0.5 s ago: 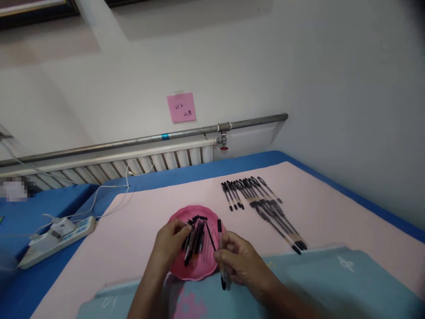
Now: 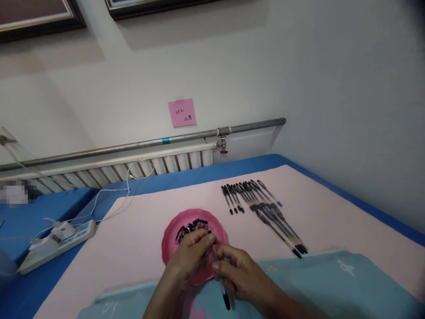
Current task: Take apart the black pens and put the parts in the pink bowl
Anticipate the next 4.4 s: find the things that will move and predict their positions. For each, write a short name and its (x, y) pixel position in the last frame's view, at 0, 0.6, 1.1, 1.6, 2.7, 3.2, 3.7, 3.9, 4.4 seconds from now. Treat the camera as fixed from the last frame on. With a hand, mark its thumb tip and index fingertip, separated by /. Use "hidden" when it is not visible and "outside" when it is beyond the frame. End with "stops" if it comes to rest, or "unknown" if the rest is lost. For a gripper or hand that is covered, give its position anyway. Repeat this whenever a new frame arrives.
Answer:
black pen with clear barrel: (219, 270) (225, 263) (233, 245) (239, 240) (237, 238) (230, 241) (209, 247) stops
left hand: (216, 231)/(212, 242) (195, 222)/(184, 237) (235, 268)/(228, 269) (231, 245)/(234, 266) (236, 254)/(227, 259) (214, 242)/(215, 265) (199, 236)/(196, 245) (195, 235)/(195, 244) (194, 245)/(196, 247)
right hand: (213, 263)/(217, 267) (221, 264)/(224, 266) (228, 234)/(235, 245) (237, 229)/(239, 240) (233, 230)/(236, 239) (232, 234)/(230, 235) (212, 244)/(212, 236) (229, 239)/(230, 244) (284, 240)/(281, 241)

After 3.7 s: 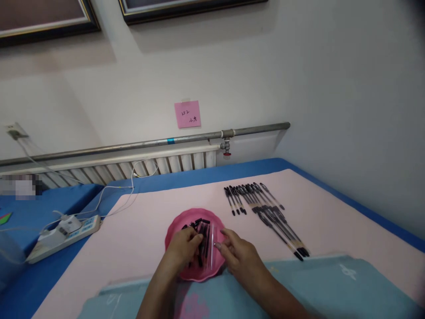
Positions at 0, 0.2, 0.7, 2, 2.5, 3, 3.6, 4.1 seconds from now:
black pen with clear barrel: (280, 237) (280, 237) (280, 237) (282, 235) (251, 244) (224, 249) stops
left hand: (203, 234)/(199, 243) (199, 233)/(199, 242) (197, 243)/(199, 245) (196, 247)/(205, 250) (210, 222)/(213, 224) (181, 214)/(176, 227) (208, 217)/(214, 221) (205, 216)/(209, 221)
right hand: (216, 242)/(216, 234) (233, 238)/(233, 243) (287, 243)/(284, 243) (285, 236)/(278, 232) (258, 250)/(250, 246) (227, 252)/(229, 253) (225, 252)/(225, 264) (223, 243)/(221, 261)

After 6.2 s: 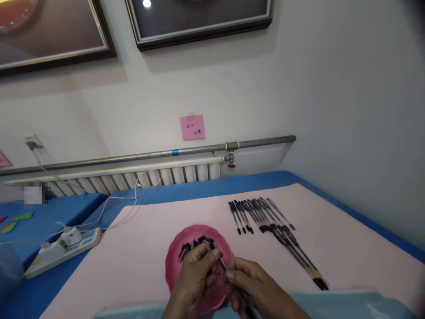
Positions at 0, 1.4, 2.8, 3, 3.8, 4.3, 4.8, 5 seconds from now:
black pen with clear barrel: (232, 282) (243, 291) (244, 259) (244, 260) (244, 254) (212, 271) hidden hidden
black pen with clear barrel: (299, 257) (299, 257) (299, 257) (299, 257) (299, 257) (299, 257) (295, 259) (281, 257)
left hand: (219, 245)/(211, 258) (183, 229)/(177, 245) (241, 273)/(235, 285) (240, 275)/(230, 287) (216, 254)/(217, 279) (200, 255)/(197, 268) (192, 248)/(193, 252) unknown
right hand: (224, 268)/(227, 283) (235, 279)/(237, 291) (246, 246)/(248, 258) (245, 249)/(247, 260) (245, 245)/(246, 255) (264, 253)/(265, 260) (303, 264)/(298, 268) (286, 259)/(284, 266)

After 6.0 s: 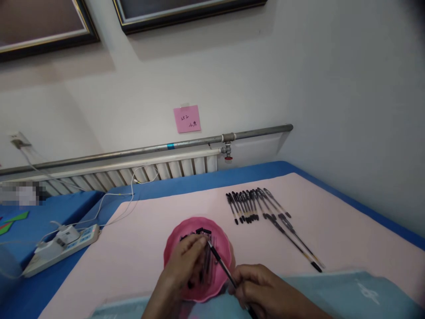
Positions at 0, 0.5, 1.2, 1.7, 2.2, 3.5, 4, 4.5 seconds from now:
black pen with clear barrel: (231, 277) (230, 279) (231, 279) (232, 278) (230, 280) (236, 281) (242, 267) (244, 254)
left hand: (207, 235)/(209, 240) (217, 240)/(220, 246) (215, 239)/(218, 244) (214, 238)/(219, 244) (214, 238)/(219, 244) (212, 236)/(208, 246) (204, 240)/(197, 254) (248, 283)/(242, 291)
right hand: (245, 296)/(241, 297) (239, 302)/(238, 299) (233, 276)/(233, 302) (232, 285)/(237, 293) (234, 283)/(234, 298) (238, 294)/(239, 290) (239, 270)/(245, 273) (238, 252)/(243, 264)

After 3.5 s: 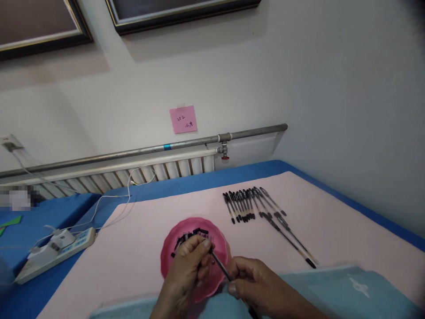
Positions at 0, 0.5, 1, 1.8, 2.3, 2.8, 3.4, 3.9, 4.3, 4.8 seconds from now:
black pen with clear barrel: (230, 280) (236, 265) (239, 252) (243, 249) (243, 248) (242, 248) (246, 245) (223, 279) (230, 289) (207, 264)
left hand: (208, 236)/(204, 246) (200, 240)/(193, 255) (243, 282)/(238, 289) (235, 259)/(239, 284) (240, 265)/(235, 282) (243, 271)/(229, 278) (192, 243)/(192, 252) (216, 242)/(220, 248) (167, 221)/(167, 233) (189, 232)/(190, 245)
right hand: (233, 293)/(234, 289) (234, 269)/(240, 272) (233, 251)/(238, 263) (240, 245)/(238, 251) (239, 245)/(237, 254) (238, 243)/(237, 253) (241, 241)/(243, 253) (228, 297)/(229, 300) (223, 281)/(215, 272) (239, 248)/(236, 248)

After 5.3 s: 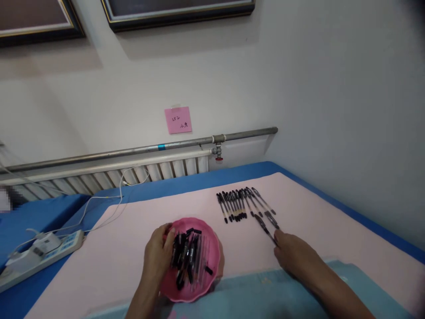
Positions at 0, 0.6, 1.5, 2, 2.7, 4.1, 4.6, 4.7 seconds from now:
black pen with clear barrel: (276, 243) (220, 276) (221, 279) stops
left hand: (174, 228)/(174, 225) (213, 243)/(210, 251) (207, 239)/(212, 246) (206, 237)/(209, 246) (208, 240)/(210, 248) (186, 227)/(181, 243) (214, 247)/(209, 262) (219, 250)/(211, 265)
right hand: (280, 249)/(279, 248) (236, 299)/(226, 296) (230, 293)/(220, 294) (222, 290)/(221, 297) (222, 283)/(220, 297) (223, 294)/(226, 289) (220, 282)/(225, 287) (220, 283)/(223, 287)

